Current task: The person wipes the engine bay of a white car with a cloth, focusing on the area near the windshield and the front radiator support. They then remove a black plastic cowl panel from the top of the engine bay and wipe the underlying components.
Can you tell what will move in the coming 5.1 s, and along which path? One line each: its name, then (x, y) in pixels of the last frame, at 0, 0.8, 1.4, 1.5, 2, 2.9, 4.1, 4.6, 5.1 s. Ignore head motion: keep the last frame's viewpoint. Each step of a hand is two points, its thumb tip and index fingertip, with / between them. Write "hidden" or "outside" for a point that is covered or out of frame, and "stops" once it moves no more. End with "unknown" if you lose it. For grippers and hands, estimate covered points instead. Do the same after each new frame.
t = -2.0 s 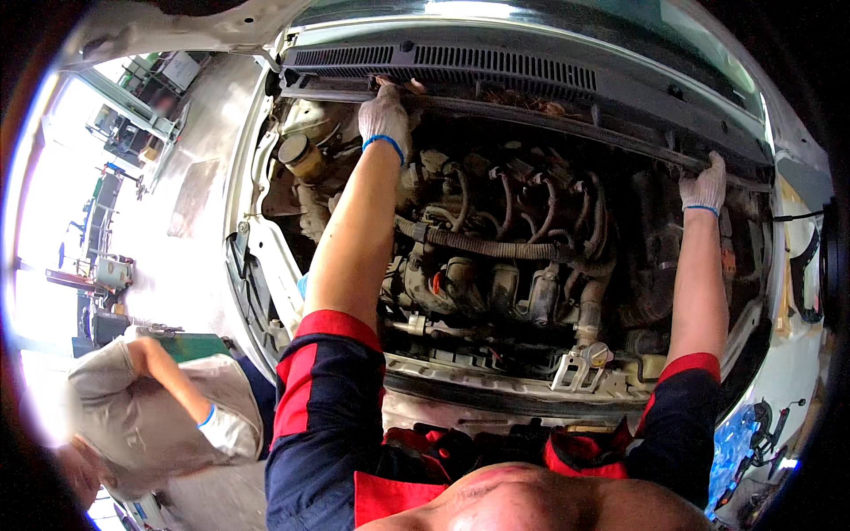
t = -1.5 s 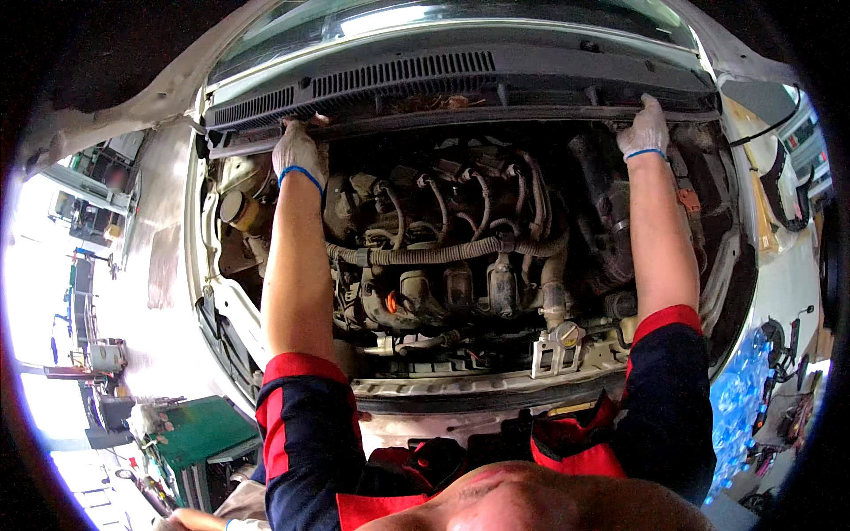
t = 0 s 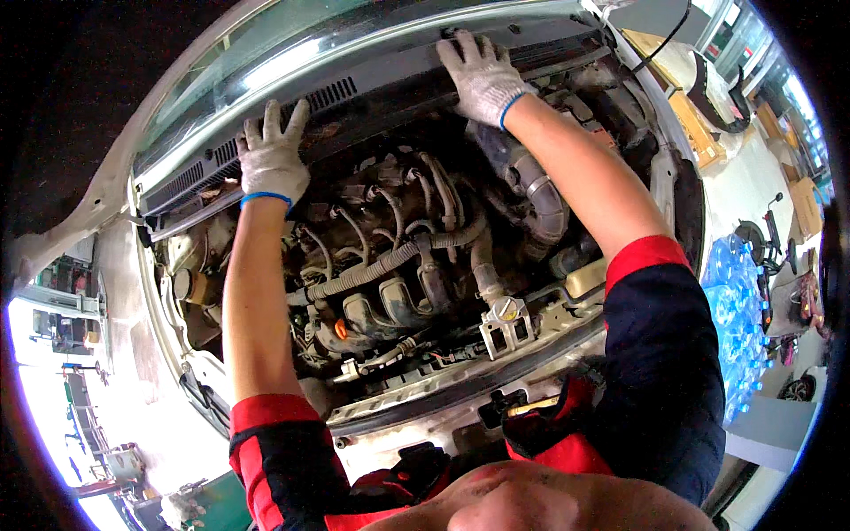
black plastic cowl panel: (372, 93) (345, 110) (205, 223) stops
left hand: (298, 165)/(298, 104) (286, 176)/(264, 117) (339, 384)/(330, 352) (348, 512)/(341, 473) unknown
right hand: (467, 91)/(443, 39) (488, 86)/(491, 38) (566, 233)/(568, 187) (586, 268)/(592, 225) (604, 417)/(614, 380) (690, 395)/(692, 365) (615, 77)/(609, 34) unknown

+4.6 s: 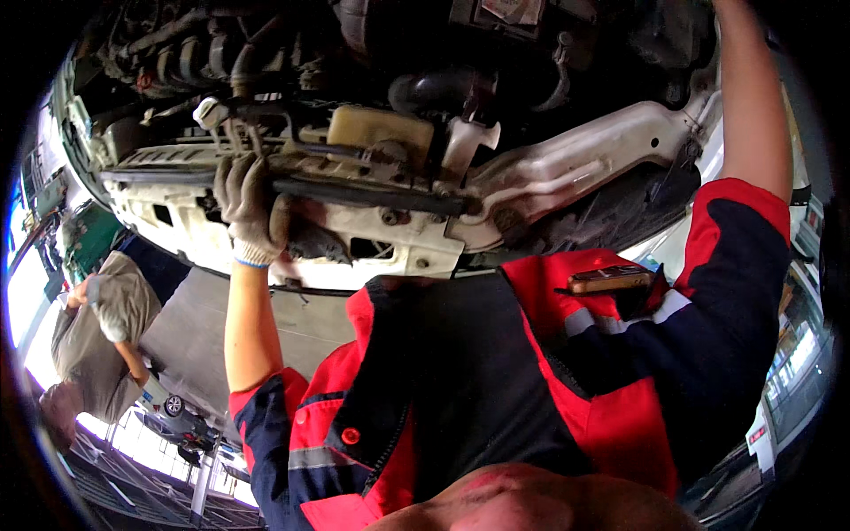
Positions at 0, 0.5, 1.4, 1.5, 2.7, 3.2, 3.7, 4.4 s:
left hand: (284, 194)/(260, 157) (273, 204)/(249, 166) (277, 212)/(250, 170) (277, 212)/(251, 170) (281, 180)/(261, 145) (255, 192)/(223, 162) (127, 403)/(114, 393) (216, 469)/(195, 463)

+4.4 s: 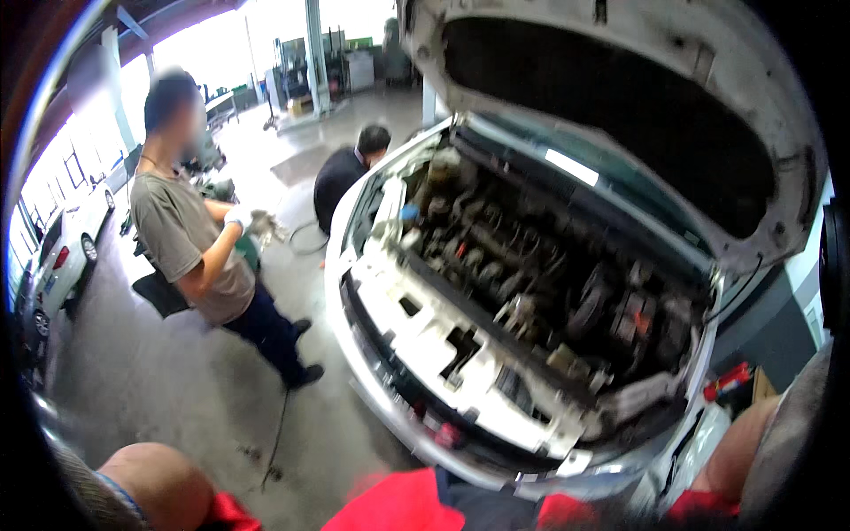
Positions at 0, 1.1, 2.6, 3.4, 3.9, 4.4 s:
white rectangular LED work light: hidden hidden (338, 301) (541, 349) (592, 417) (581, 411)
small black plastic trim piece: (515, 389) (515, 389) (437, 350) stops
left hand: (364, 422)/(372, 386) (473, 402)/(468, 394) (426, 348)/(419, 337) (527, 388)/(513, 374) (590, 417)/(580, 429) (606, 407)/(595, 412)
right hand: (540, 446)/(535, 410) (564, 523)/(573, 491) (607, 432)/(615, 415) (561, 413)/(574, 377) (608, 410)/(589, 404) (583, 427)/(580, 407)

